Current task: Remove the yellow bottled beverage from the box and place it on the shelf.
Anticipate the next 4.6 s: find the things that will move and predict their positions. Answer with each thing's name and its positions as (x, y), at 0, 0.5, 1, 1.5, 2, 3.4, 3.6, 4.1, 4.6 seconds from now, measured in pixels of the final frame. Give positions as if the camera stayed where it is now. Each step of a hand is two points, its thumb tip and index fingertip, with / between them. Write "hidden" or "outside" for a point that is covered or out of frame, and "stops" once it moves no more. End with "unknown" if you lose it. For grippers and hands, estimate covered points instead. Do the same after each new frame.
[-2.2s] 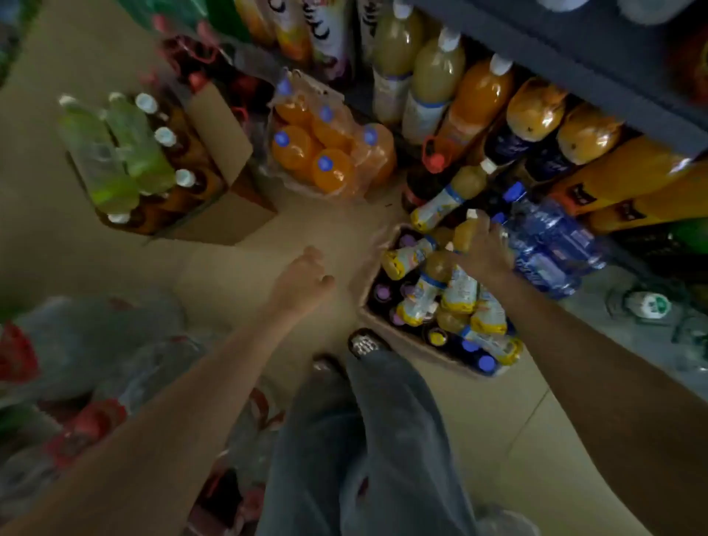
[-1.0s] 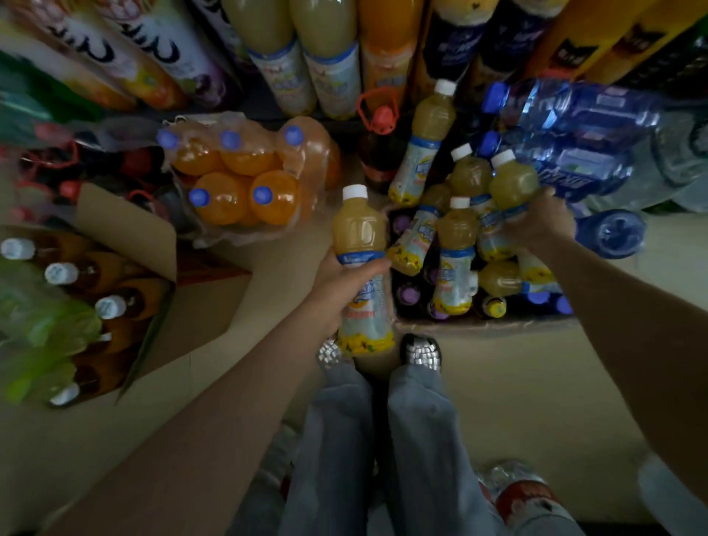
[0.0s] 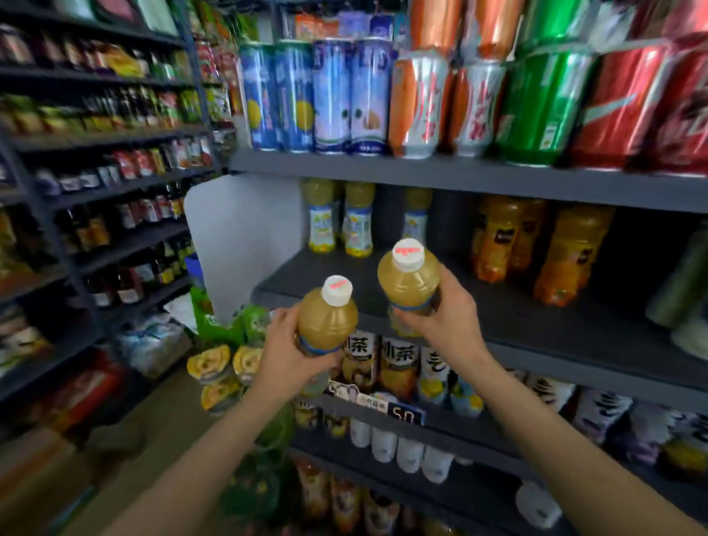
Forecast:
small yellow drink bottle with white cap: (325, 328) (297, 236) (302, 226) (304, 219) stops
small yellow drink bottle with white cap: (408, 286) (376, 240) (359, 231) (341, 219) (355, 209) stops
left hand: (349, 352)/(321, 308) (316, 244)/(295, 221) (313, 255)/(293, 235) (314, 249)/(293, 230) (335, 290)/(328, 272) outside outside outside outside
right hand: (392, 308)/(412, 265) (362, 247)/(387, 234) (349, 258)/(370, 246) (342, 256)/(358, 236) (400, 289)/(405, 278) outside outside outside outside

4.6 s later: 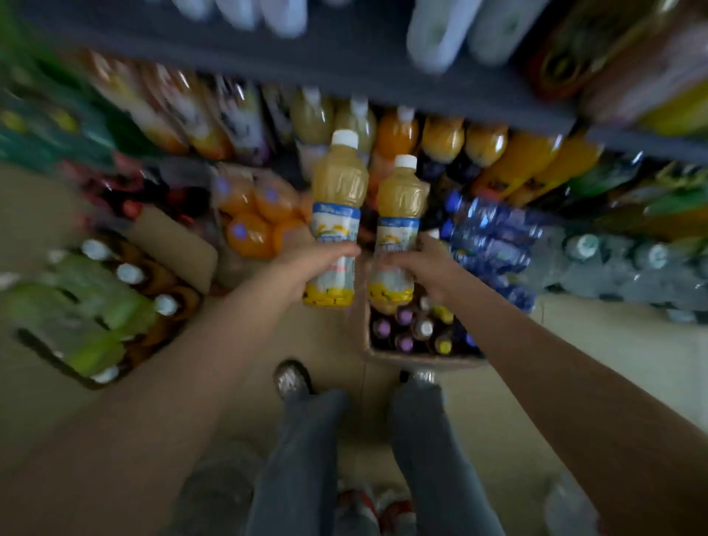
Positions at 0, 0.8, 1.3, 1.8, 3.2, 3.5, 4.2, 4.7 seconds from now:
small yellow drink bottle with white cap: (434, 254) (434, 254) (434, 254) (434, 254) (434, 254) (436, 262) (342, 266) (326, 270)
small yellow drink bottle with white cap: (401, 272) (401, 272) (401, 272) (401, 272) (401, 272) (401, 272) (400, 270) (385, 273)

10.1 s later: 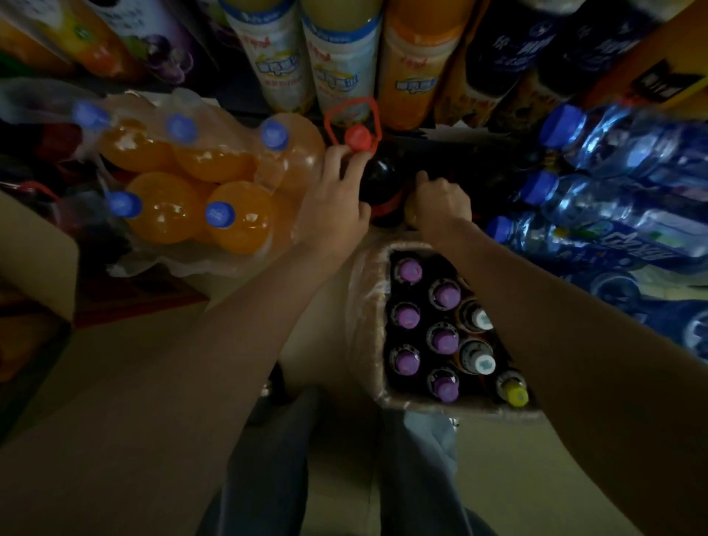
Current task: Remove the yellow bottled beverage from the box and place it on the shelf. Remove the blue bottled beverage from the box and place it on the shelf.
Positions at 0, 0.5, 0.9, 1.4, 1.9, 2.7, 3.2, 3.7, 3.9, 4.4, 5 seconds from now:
blue drink bottle with blue cap: (636, 146) (636, 146) (636, 146) (636, 146) (636, 146) (636, 146) (636, 146) (636, 146) (636, 146) (638, 150) (664, 355)
blue drink bottle with blue cap: (625, 216) (625, 216) (625, 216) (625, 216) (625, 216) (625, 216) (625, 216) (625, 216) (625, 216) (625, 216) (661, 212)
left hand: (356, 199)/(362, 147) (476, 177)/(408, 54) unknown
right hand: (431, 196)/(425, 175) outside unknown

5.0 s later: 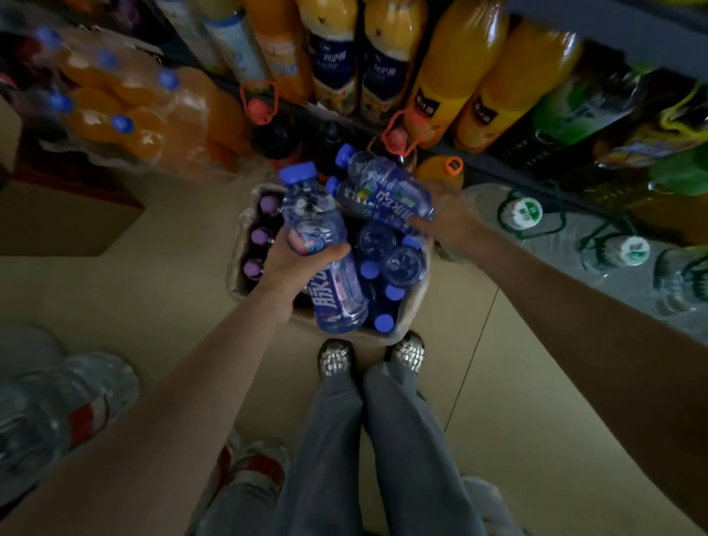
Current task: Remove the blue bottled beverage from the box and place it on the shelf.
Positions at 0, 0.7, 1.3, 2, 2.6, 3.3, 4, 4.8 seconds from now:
blue drink bottle with blue cap: (324, 249) (420, 210) hidden hidden hidden hidden hidden hidden
blue drink bottle with blue cap: (387, 183) outside hidden hidden hidden hidden hidden hidden
left hand: (346, 246)/(321, 230) (529, 189)/(465, 139) unknown
right hand: (406, 216)/(422, 182) outside unknown

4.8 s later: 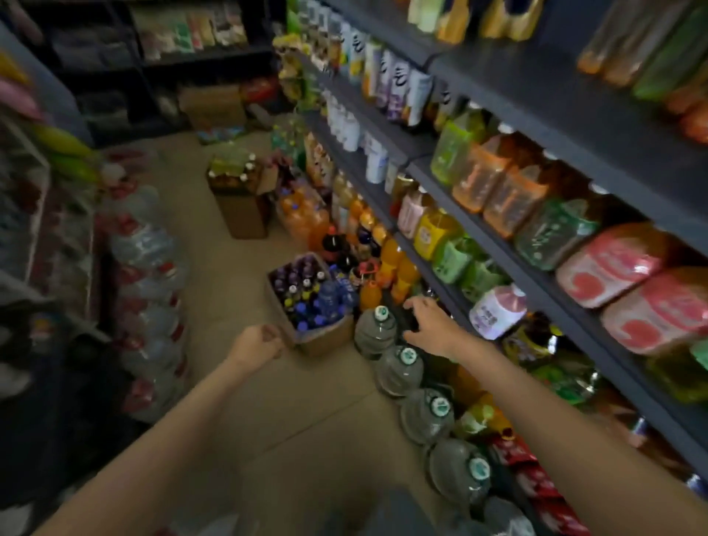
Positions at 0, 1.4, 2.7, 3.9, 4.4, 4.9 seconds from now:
blue drink bottle with blue cap: (343, 285) (343, 285) (375, 222) hidden hidden hidden
blue drink bottle with blue cap: (344, 302) (307, 245) (326, 216) hidden hidden hidden
left hand: (276, 346)/(279, 344) (299, 258)/(311, 275) (335, 221)/(337, 224) unknown
right hand: (398, 331)/(401, 305) (310, 258)/(324, 253) (364, 222)/(363, 225) unknown

